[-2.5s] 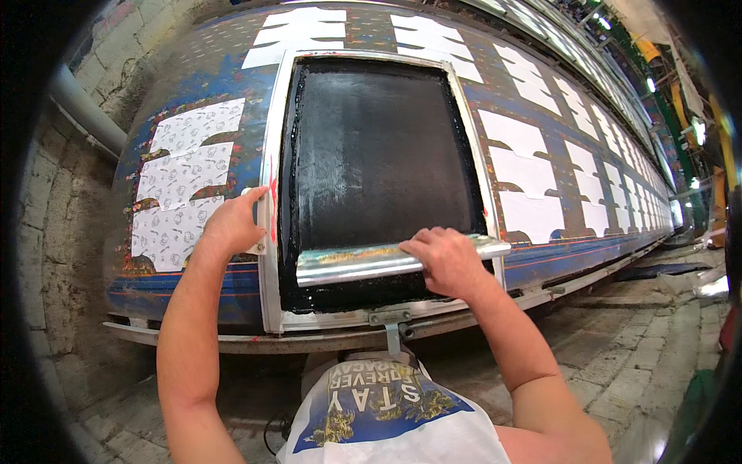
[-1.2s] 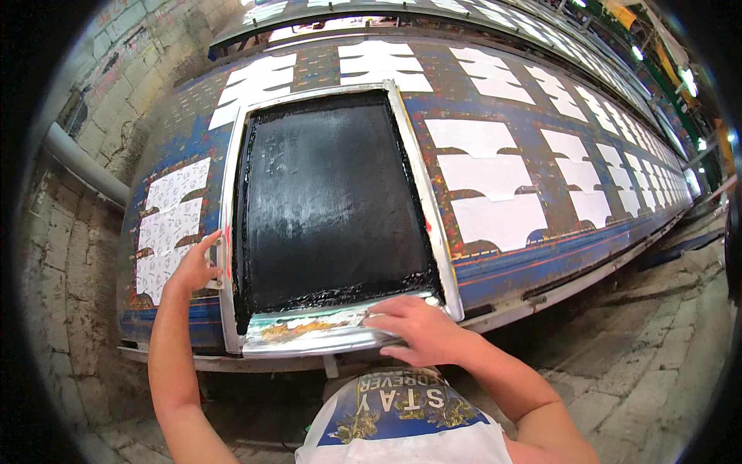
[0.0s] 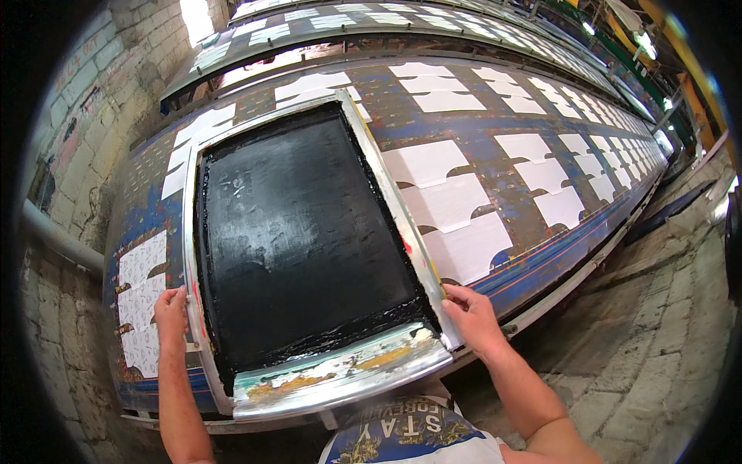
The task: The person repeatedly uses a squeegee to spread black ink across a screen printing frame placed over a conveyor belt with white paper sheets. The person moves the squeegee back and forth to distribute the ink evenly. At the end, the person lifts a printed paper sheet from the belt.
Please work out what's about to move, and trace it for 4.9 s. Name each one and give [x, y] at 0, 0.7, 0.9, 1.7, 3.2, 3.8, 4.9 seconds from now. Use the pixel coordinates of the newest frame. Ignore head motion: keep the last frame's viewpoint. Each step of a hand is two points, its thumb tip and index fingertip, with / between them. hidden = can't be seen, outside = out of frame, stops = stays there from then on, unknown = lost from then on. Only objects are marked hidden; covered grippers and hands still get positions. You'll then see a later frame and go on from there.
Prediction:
aluminum screen printing frame with black ink: [304, 238] [438, 207] [445, 207] [435, 214] [438, 219] [427, 220] [442, 222]
paint-stained metal squeegee: [345, 374] [345, 374] [345, 374] [493, 317] [433, 175] [404, 134] [494, 309]
left hand: [181, 287]/[183, 295] [328, 263]/[323, 265] [338, 259]/[334, 262] [352, 273]/[339, 259] [359, 281]/[345, 265] [355, 285]/[341, 266] [349, 271]/[339, 257]
right hand: [441, 304]/[441, 288] [539, 263]/[535, 253] [544, 265]/[539, 255] [527, 322]/[512, 308] [453, 182]/[445, 174] [419, 134]/[409, 134] [516, 306]/[496, 297]

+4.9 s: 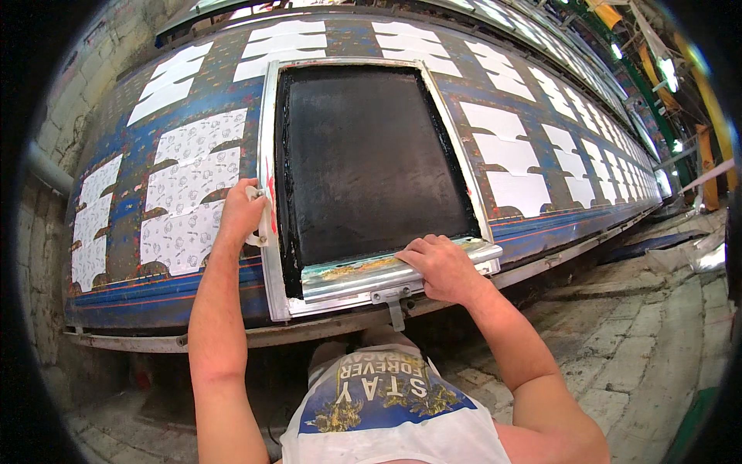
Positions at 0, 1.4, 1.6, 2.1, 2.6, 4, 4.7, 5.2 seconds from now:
aluminum screen printing frame with black ink: [369, 168] [376, 158] [382, 154] [444, 138] [508, 152] [505, 157] [505, 157] [496, 161]
paint-stained metal squeegee: [400, 270] [401, 283] [401, 283] [401, 283] [401, 283] [548, 231] [522, 172] [485, 90]
left hand: [261, 200]/[257, 186] [240, 210]/[234, 198] [238, 206]/[233, 198] [302, 155]/[296, 155] [431, 167]/[421, 161] [444, 176]/[434, 165] [447, 188]/[436, 173] [448, 195]/[438, 176]
right hand: [427, 273]/[402, 255] [475, 240]/[473, 230] [483, 234]/[480, 227] [522, 211]/[519, 204] [563, 216]/[559, 211] [559, 236]/[555, 225] [533, 185]/[525, 178] [492, 95]/[484, 88]

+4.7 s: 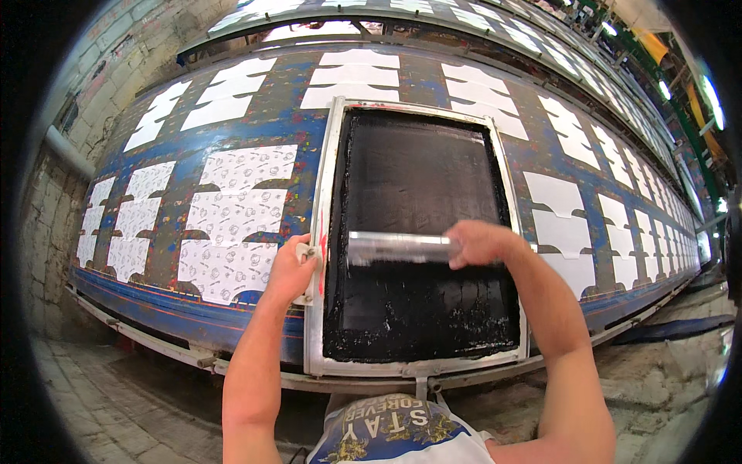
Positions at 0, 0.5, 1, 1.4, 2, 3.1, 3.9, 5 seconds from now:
aluminum screen printing frame with black ink: [423, 223] [413, 227] [419, 227] [421, 233] [421, 237] [403, 224] [452, 223] [573, 242]
paint-stained metal squeegee: [443, 247] [429, 125] [434, 157] [440, 280] [443, 331] [457, 362] stops
left hand: [313, 260]/[309, 239] [307, 269]/[303, 245] [305, 267]/[304, 241] [312, 255]/[308, 236] [317, 247]/[313, 231] [283, 248]/[277, 233] [281, 235]/[280, 229] [503, 249]/[492, 242]
right hand: [453, 268]/[447, 256] [437, 132]/[430, 123] [443, 163]/[435, 158] [452, 283]/[439, 272] [452, 338]/[439, 324] [523, 330]/[524, 313] [536, 330]/[534, 315] [608, 308]/[605, 301]

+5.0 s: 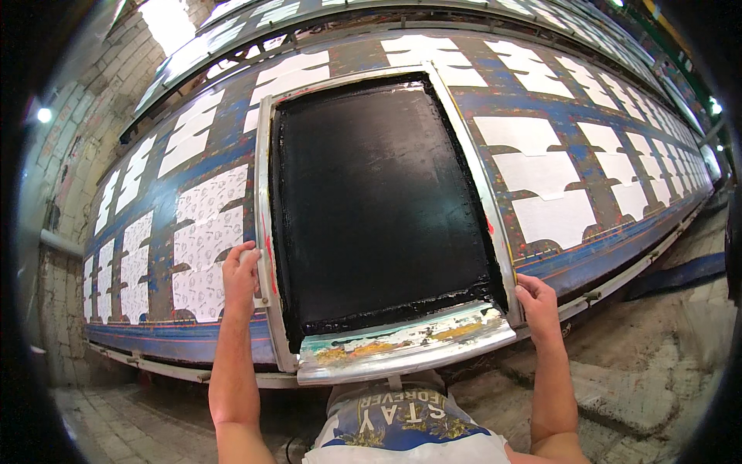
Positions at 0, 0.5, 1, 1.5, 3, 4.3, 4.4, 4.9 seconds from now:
aluminum screen printing frame with black ink: [378, 206] [366, 210] [362, 205] [363, 214] [362, 211] [374, 213] [375, 214] [372, 205]
paint-stained metal squeegee: [406, 345] [406, 345] [411, 331] [404, 278] [359, 96] [415, 315] [409, 323] [402, 327]
left hand: [255, 250]/[255, 244] [266, 251]/[261, 241] [267, 265]/[265, 255] [264, 264]/[267, 253] [247, 293]/[254, 292] [252, 269]/[263, 265] [251, 268]/[261, 262] [247, 272]/[253, 274]
right hand: [516, 288]/[513, 276] [494, 297]/[496, 273] [434, 343]/[409, 328] [416, 293]/[400, 277] [368, 98]/[356, 94] [431, 333]/[403, 316] [434, 340]/[401, 321] [479, 325]/[472, 299]

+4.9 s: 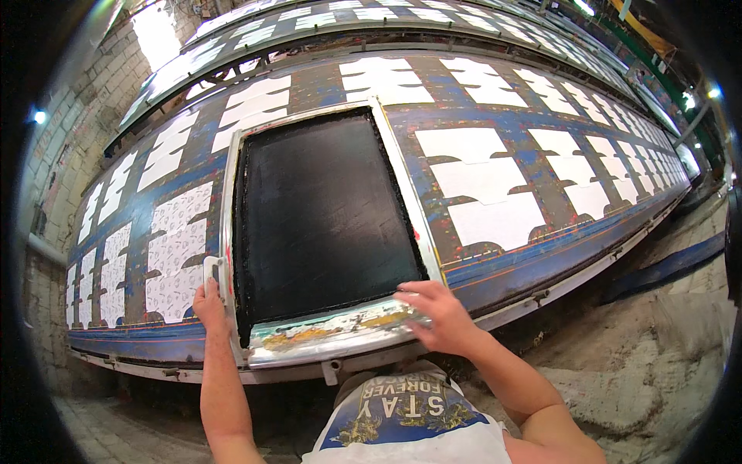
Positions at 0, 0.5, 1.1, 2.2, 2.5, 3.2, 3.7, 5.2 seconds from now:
aluminum screen printing frame with black ink: [322, 218] [322, 217] [341, 193] [483, 173] [485, 180] [483, 176] [485, 179] [481, 191]
paint-stained metal squeegee: [345, 329] [352, 334] [352, 334] [352, 334] [352, 334] [529, 256] [521, 246] [479, 179]
left hand: [210, 279]/[215, 281] [213, 286]/[214, 288] [211, 277]/[211, 273] [395, 242]/[392, 244] [396, 243]/[394, 247] [412, 243]/[397, 227] [411, 248]/[396, 232] [401, 257]/[390, 244]
right hand: [411, 324]/[400, 297] [443, 296]/[440, 280] [469, 277]/[465, 264] [573, 245]/[568, 237] [575, 248]/[574, 234] [549, 261]/[541, 246] [537, 255]/[528, 246] [494, 174]/[482, 168]

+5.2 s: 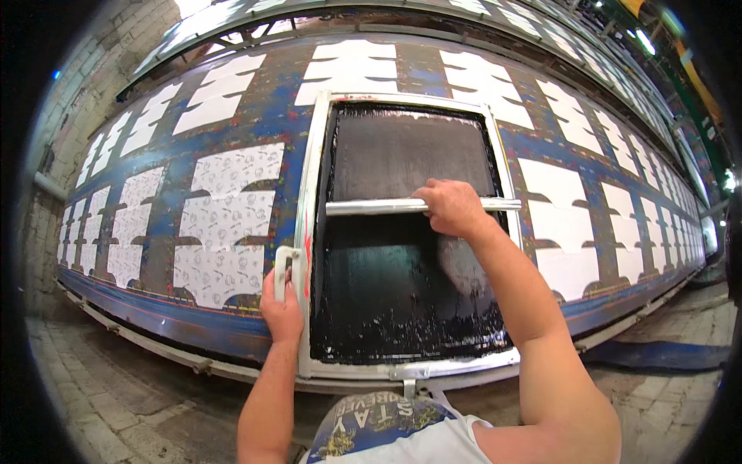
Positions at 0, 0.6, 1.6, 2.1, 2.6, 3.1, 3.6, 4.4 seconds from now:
aluminum screen printing frame with black ink: [412, 226] [417, 228] [410, 222] [419, 223] [432, 217] [517, 209] [562, 223] [548, 223]
paint-stained metal squeegee: [424, 206] [426, 336] [422, 357] stops
left hand: [287, 284]/[280, 267] [294, 270]/[286, 253] [272, 265]/[268, 257] [268, 268]/[266, 262] [267, 268]/[266, 262] [367, 256]/[366, 252] [457, 271]/[455, 266] [469, 270]/[465, 269]
right hand: [432, 209]/[418, 198] [440, 351]/[422, 335] [498, 355]/[504, 334] [509, 330]/[511, 315] [530, 326]/[527, 315] [577, 303]/[575, 296] [603, 302]/[600, 296] [609, 322]/[614, 308]

